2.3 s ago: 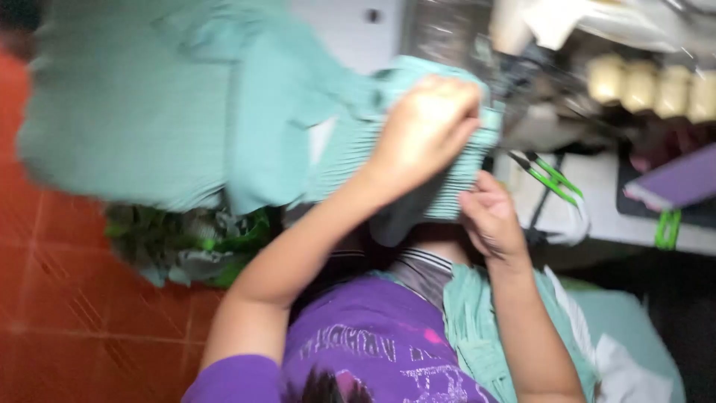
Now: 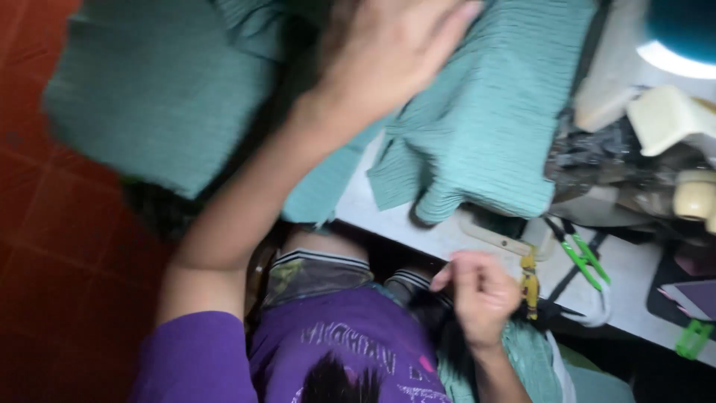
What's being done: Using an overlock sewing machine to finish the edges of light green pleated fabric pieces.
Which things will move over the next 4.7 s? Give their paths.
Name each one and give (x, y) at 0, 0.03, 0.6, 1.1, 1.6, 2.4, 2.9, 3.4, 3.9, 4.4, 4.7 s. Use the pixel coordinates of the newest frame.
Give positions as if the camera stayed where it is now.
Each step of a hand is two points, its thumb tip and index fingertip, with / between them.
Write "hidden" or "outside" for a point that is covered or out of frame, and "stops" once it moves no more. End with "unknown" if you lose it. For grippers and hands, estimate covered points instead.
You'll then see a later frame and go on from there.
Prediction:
light green pleated fabric panel: (492, 118) (492, 118) (492, 118) (492, 118) (492, 118) (492, 118) (492, 118) (492, 118) (492, 118) (508, 94) (507, 95)
light green garment piece with strap: (330, 174) (329, 167) (299, 159) (309, 71) (355, 93) (350, 97) (354, 97) (351, 97) (340, 93) (351, 100) (342, 103)
left hand: (418, 12)/(402, 9) (418, 12)/(402, 9) (237, 85)/(220, 74) outside (564, 221)/(544, 211) (536, 175)/(524, 169) (539, 179)/(522, 168) (539, 184)/(520, 172) (543, 184)/(536, 166) (557, 180)/(561, 185) (542, 183)/(567, 185)
right hand: (449, 259)/(443, 257) (427, 267)/(416, 271) (362, 302)/(355, 285) (561, 235)/(577, 230) (580, 262)/(578, 238) (508, 241)/(505, 221) (473, 241)/(466, 212) (568, 234)/(516, 226) (532, 221)/(512, 229) (548, 218)/(519, 245) (546, 219)/(515, 247)

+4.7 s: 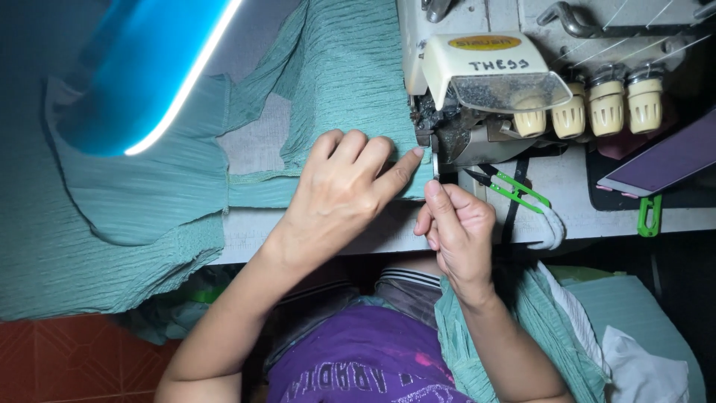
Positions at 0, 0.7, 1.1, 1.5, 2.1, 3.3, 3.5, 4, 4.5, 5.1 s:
light green pleated fabric panel: (352, 87) (350, 89) (347, 91) (339, 67) (329, 114) (206, 187) stops
light green garment piece with strap: (166, 179) (164, 179) (166, 186) (161, 189) (142, 152) (240, 117) stops
light green pleated fabric panel: (50, 255) (50, 255) (50, 255) (50, 255) (50, 255) (50, 255) (50, 255) (35, 171) (61, 122) (363, 219)
left hand: (396, 161)/(416, 153) (411, 184)/(427, 154) (411, 179)/(426, 148) (380, 170)/(383, 164) (338, 12)/(347, 32) (144, 274)/(108, 285) (112, 268)/(103, 274) (99, 247)/(90, 251) (103, 305)/(91, 301) (378, 241)/(381, 181)
right hand: (431, 185)/(420, 221) (432, 179)/(428, 222) (431, 178)/(425, 209) (429, 146)/(437, 193) (387, 231)/(392, 259) (380, 234)/(378, 259) (313, 290)/(320, 311) (163, 309)/(198, 333) outside (388, 265)/(354, 257)

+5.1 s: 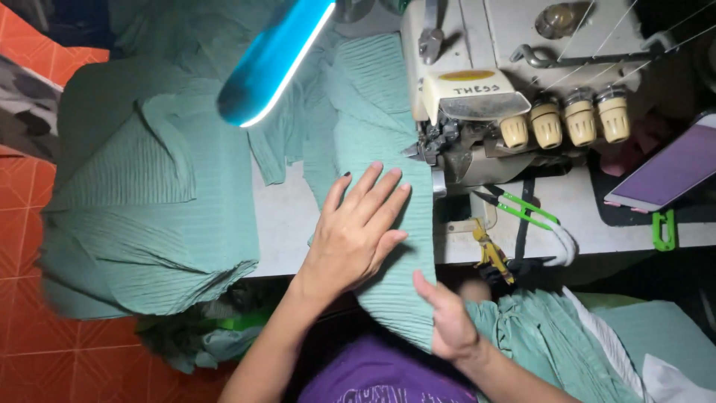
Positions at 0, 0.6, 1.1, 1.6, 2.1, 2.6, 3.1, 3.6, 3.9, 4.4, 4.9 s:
light green pleated fabric panel: (392, 229) (382, 200) stops
light green garment piece with strap: hidden hidden outside (567, 402) (554, 374) outside (544, 401) outside outside outside outside
left hand: (406, 233)/(408, 186) (409, 240)/(417, 224) (511, 346)/(482, 329) (517, 335)/(511, 336) (500, 398)/(493, 375) outside/(471, 401) (478, 344)/(461, 339) outside/(566, 399) outside (300, 315)/(296, 317) (343, 368)/(360, 361)
right hand: (416, 271)/(384, 265) (488, 294)/(482, 282) (570, 344)/(570, 343) (610, 359)/(606, 369) (510, 398)/(520, 366) (513, 331)/(512, 315) (533, 325)/(545, 329) (582, 389)/(579, 399) unknown

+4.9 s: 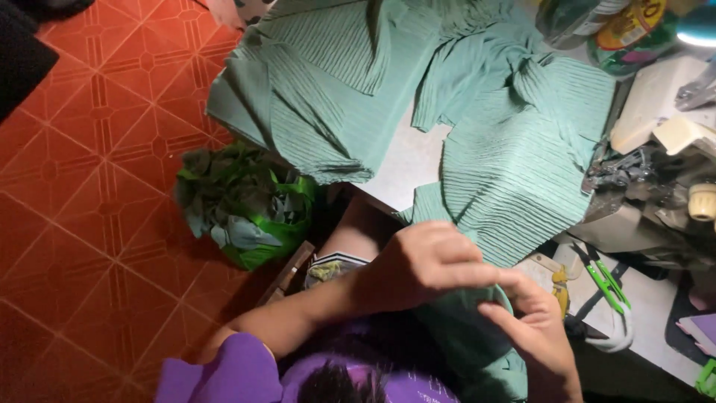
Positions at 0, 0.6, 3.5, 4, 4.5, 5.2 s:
light green pleated fabric panel: (515, 179) (515, 179) (515, 179) (515, 179) (522, 234) (535, 229)
light green garment piece with strap: (475, 336) (409, 299) (474, 151) (472, 95) (525, 90) (524, 101)
left hand: (485, 270)/(511, 270) (374, 284)/(378, 272) (380, 84)/(373, 63) (600, 202)/(587, 200) (598, 175)/(581, 174) (611, 159)/(597, 161)
right hand: (481, 304)/(480, 280) (491, 279)/(510, 297) (540, 235)/(547, 232) (591, 243)/(580, 241) (535, 229)/(532, 222) (550, 227)/(547, 217)

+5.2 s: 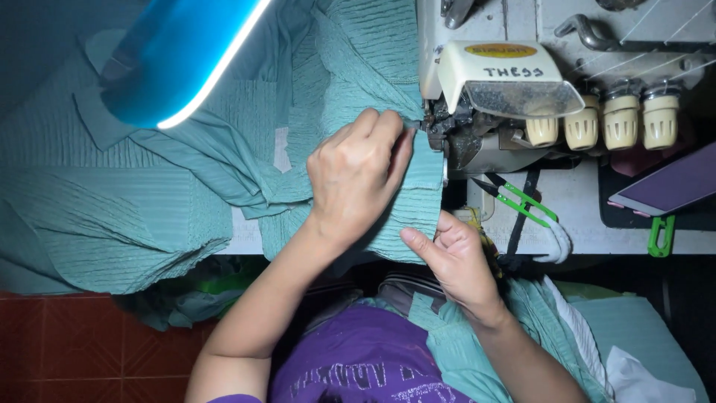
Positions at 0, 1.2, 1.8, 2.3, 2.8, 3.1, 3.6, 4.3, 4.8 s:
light green pleated fabric panel: (403, 218) (356, 139) (389, 238) (368, 181) (370, 125) (360, 108) stops
light green garment piece with strap: (235, 151) (196, 167) (199, 153) (184, 144) (174, 122) (187, 125) (190, 173) (196, 155) (169, 188)
left hand: (409, 130)/(393, 143) (422, 196)/(421, 186) (390, 168)/(405, 123) (391, 67)/(398, 15) outside (269, 190)/(252, 177) (206, 201)/(188, 212) (238, 193)/(269, 175) (340, 266)/(339, 242)
right hand: (401, 225)/(397, 212) (399, 250)/(393, 239) (405, 250)/(423, 210) (407, 237)/(419, 205) (409, 223)/(406, 209) (313, 282)/(345, 281) (379, 291)/(370, 289) (393, 236)/(397, 218) (404, 223)/(404, 220)

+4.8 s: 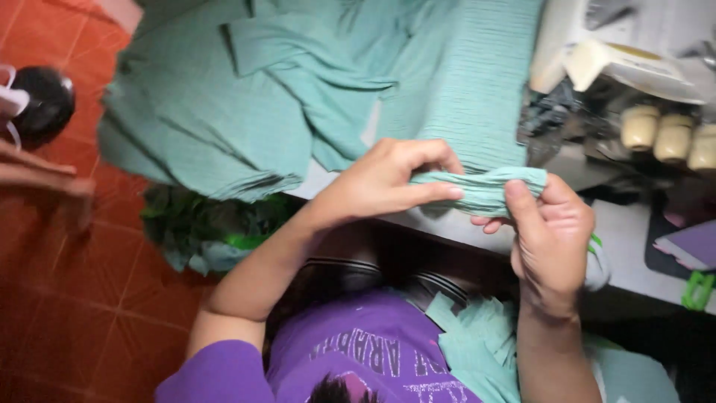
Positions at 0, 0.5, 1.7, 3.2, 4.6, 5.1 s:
light green pleated fabric panel: (470, 90) (470, 90) (470, 90) (480, 75) (478, 79) (484, 53)
light green garment piece with strap: (330, 101) (336, 90) (358, 89) (356, 91) (353, 84) (347, 76)
left hand: (458, 195)/(455, 181) (354, 159)/(365, 120) (505, 138)/(494, 139) (516, 132)/(501, 129) (510, 159)/(527, 140) (480, 130)/(488, 122)
right hand: (511, 181)/(506, 182) (604, 296)/(614, 244) (580, 205)/(569, 203) (523, 175)/(505, 186) (522, 167)/(512, 188) (528, 151)/(522, 191)

